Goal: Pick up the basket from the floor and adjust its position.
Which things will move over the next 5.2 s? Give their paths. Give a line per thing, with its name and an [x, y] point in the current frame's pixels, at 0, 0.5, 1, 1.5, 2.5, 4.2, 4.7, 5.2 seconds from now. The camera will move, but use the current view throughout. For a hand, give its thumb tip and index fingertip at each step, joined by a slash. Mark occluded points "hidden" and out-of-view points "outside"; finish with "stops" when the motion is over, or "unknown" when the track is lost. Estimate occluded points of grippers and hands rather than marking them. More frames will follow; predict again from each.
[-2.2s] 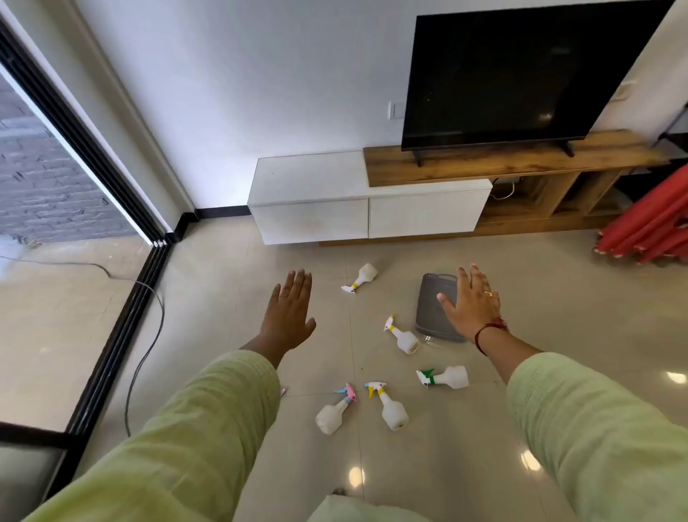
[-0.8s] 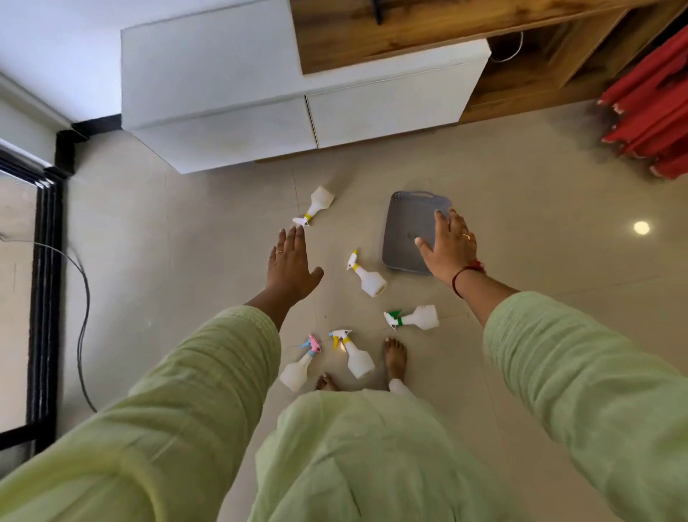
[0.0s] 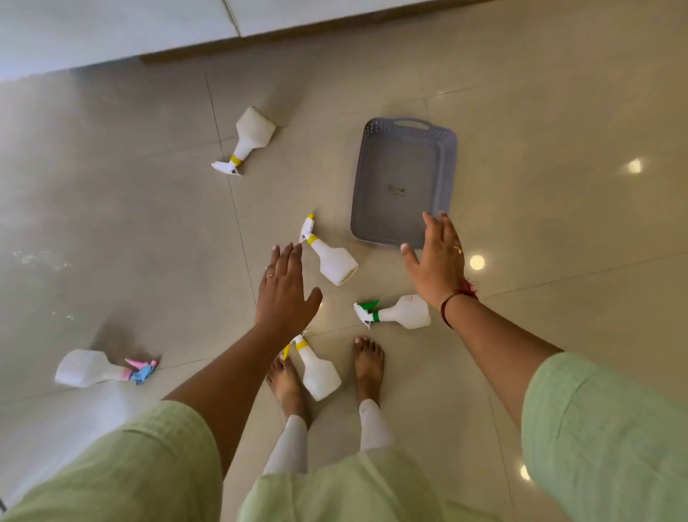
grey plastic basket: [403, 183] [403, 183] [406, 185] [405, 188] [273, 280] [434, 398] [436, 389] [410, 346]
left hand: [317, 284]/[293, 242] [359, 247]/[353, 214] [361, 206]/[359, 173] [357, 199]/[350, 161] [177, 283]/[182, 280] [367, 409]/[367, 404] [299, 388]/[293, 380] [313, 354]/[318, 356]
right hand: [406, 242]/[428, 211] [398, 243]/[409, 249] [397, 232]/[397, 241] [413, 250]/[422, 248] [340, 248]/[338, 248] [491, 376]/[491, 374] [492, 366]/[491, 366] [479, 318]/[483, 322]

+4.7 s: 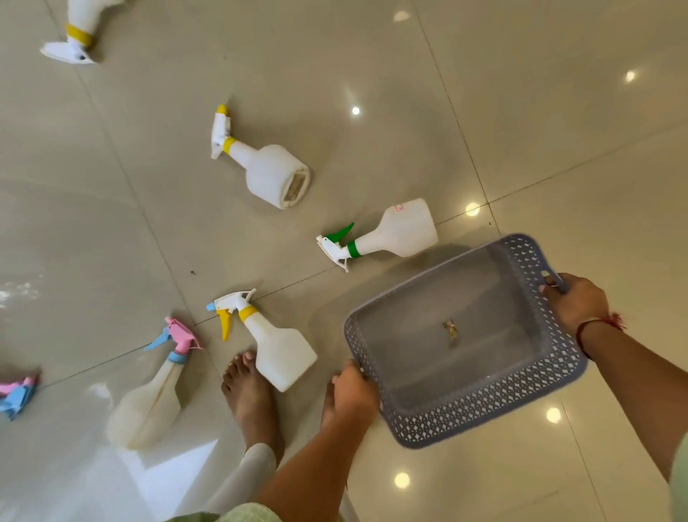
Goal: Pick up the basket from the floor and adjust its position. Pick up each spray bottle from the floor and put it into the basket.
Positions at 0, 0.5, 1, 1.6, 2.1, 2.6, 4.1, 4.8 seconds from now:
grey plastic basket: [464, 339] [412, 270] [20, 261] [52, 255] [71, 249] stops
spray bottle with pink head and blue trigger: [154, 396] [154, 396] [154, 396] [154, 396] [154, 396] [154, 396] outside outside
spray bottle with yellow trigger and blue nozzle: [273, 344] [273, 344] [273, 344] [273, 344] [273, 344] [273, 344] outside [49, 285]
left hand: [260, 376]/[251, 366] [236, 310]/[251, 314] outside outside outside [128, 362]/[104, 335] outside unknown
right hand: [546, 289]/[543, 290] [521, 205]/[526, 216] [124, 166]/[146, 168] [132, 191]/[144, 203] [137, 200]/[160, 187] [194, 316]/[216, 265] outside [53, 298]/[35, 267]

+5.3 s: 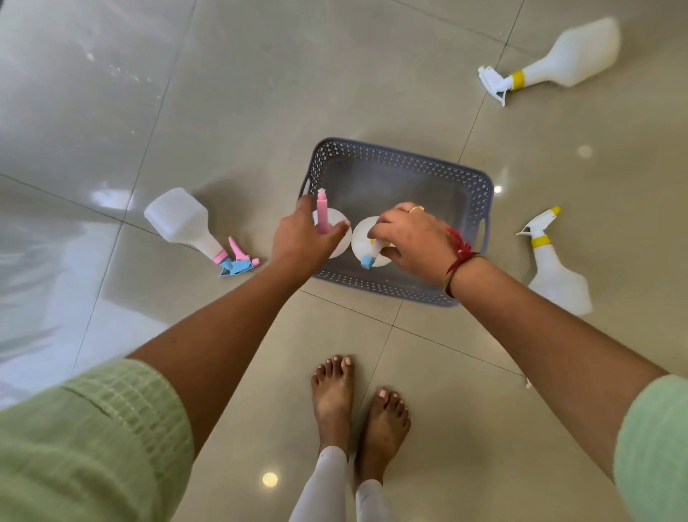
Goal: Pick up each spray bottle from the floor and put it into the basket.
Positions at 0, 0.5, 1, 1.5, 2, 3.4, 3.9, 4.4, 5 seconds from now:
spray bottle with pink head and blue trigger: [328, 228] [325, 245] stops
spray bottle with yellow trigger and blue nozzle: [374, 242] [377, 252] [379, 260] stops
spray bottle with yellow nozzle and collar: [556, 276] [556, 276] [556, 276] [556, 276] [556, 276] [562, 279] [525, 257] [465, 260] [437, 271]
spray bottle with green trigger: [602, 402] [602, 402] [602, 402] [602, 402] [602, 402] [613, 388] [597, 333] [572, 255] [516, 205]
left hand: [343, 214]/[318, 201] [321, 238]/[313, 224] [325, 234]/[317, 225] [372, 239]/[353, 188] [545, 370]/[556, 328] [578, 270]/[541, 269] [546, 256]/[521, 234] [481, 271]/[462, 244] [450, 278]/[431, 261]
right hand: [378, 243]/[369, 232] [383, 250]/[394, 249] [381, 258]/[386, 262] [418, 252]/[445, 246] [571, 369]/[602, 357] [560, 374]/[574, 372] [632, 317]/[639, 318] [641, 223]/[656, 243] [562, 199]/[590, 196]

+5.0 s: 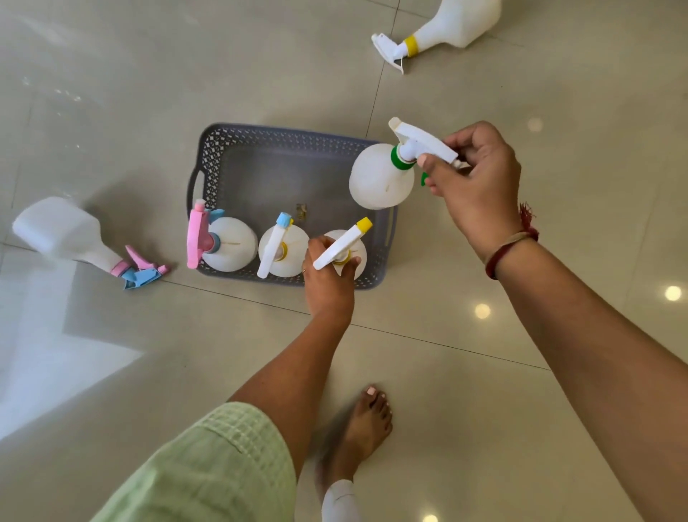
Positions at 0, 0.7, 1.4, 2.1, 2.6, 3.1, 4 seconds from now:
spray bottle with green trigger: [391, 168] [361, 197] [352, 186] [363, 185] stops
spray bottle with blue head and pink trigger: [74, 238] [74, 238] [74, 238] [74, 238] [74, 238] [72, 226] [166, 33]
left hand: [355, 258]/[332, 242] [340, 315]/[311, 275] [303, 334]/[296, 293] [129, 217]/[88, 174] [94, 267]/[48, 278] [131, 245]/[121, 274] [141, 86]/[125, 52]
right hand: [422, 152]/[446, 145] [391, 174]/[362, 172] [349, 184]/[350, 165] [293, 133]/[300, 71] [314, 77]/[297, 40] [331, 306]/[342, 328] [404, 75]/[398, 40]

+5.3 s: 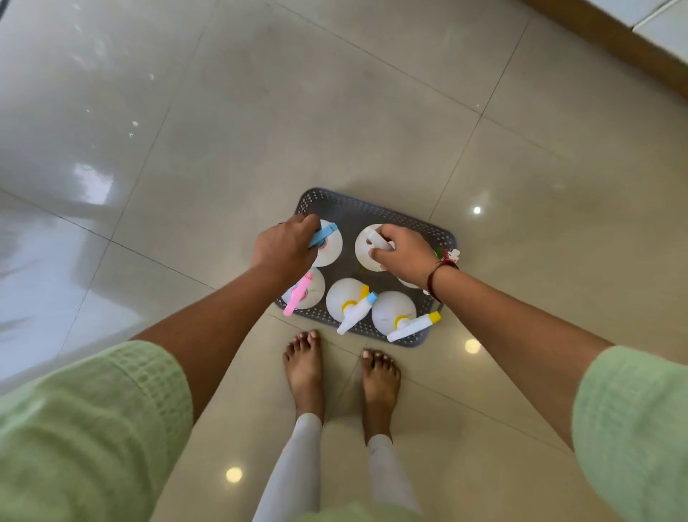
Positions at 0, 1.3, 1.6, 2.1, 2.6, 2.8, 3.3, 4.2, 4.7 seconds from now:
spray bottle with yellow trigger and blue nozzle: [350, 303] [350, 303] [350, 303] [350, 303] [350, 303] [352, 305] [364, 309] stops
left hand: [320, 238]/[313, 225] [336, 239]/[301, 230] [325, 226]/[319, 222] [331, 257]/[292, 233] [290, 297]/[286, 286] [291, 298]/[287, 283] [357, 336]/[352, 294] [388, 318]/[379, 278] [395, 250]/[380, 212]
right hand: [371, 250]/[367, 241] [379, 245]/[393, 248] [377, 316]/[385, 318] [378, 246]/[388, 290] [350, 310]/[353, 323] [355, 311]/[355, 324] [401, 330]/[409, 369] [397, 311]/[414, 335] [435, 263]/[445, 263]

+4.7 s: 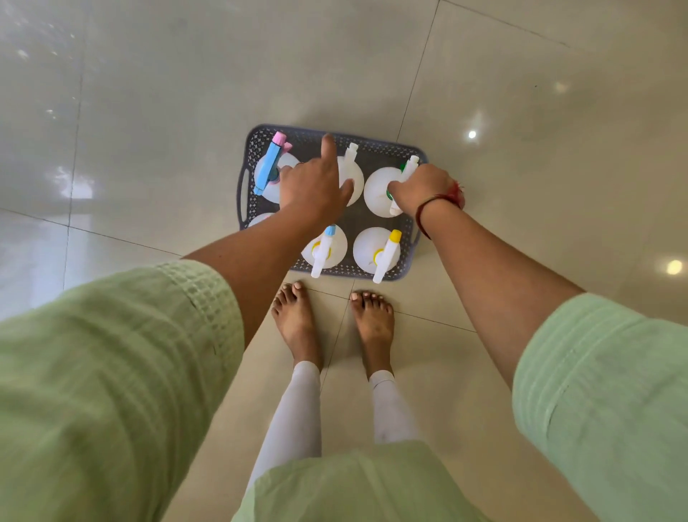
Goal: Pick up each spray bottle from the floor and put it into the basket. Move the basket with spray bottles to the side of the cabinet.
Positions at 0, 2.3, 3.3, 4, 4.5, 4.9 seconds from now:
spray bottle with pink head and blue trigger: [259, 221] [250, 253] hidden hidden hidden hidden
spray bottle with yellow trigger and blue nozzle: [324, 248] [326, 264] hidden hidden hidden hidden
spray bottle with yellow nozzle and collar: [378, 252] [399, 272] hidden hidden hidden hidden
spray bottle with green trigger: [389, 190] [415, 191] hidden hidden hidden hidden
left hand: [349, 175]/[325, 135] [217, 201]/[223, 196] unknown
right hand: [396, 182]/[410, 182] [438, 229]/[439, 221] unknown

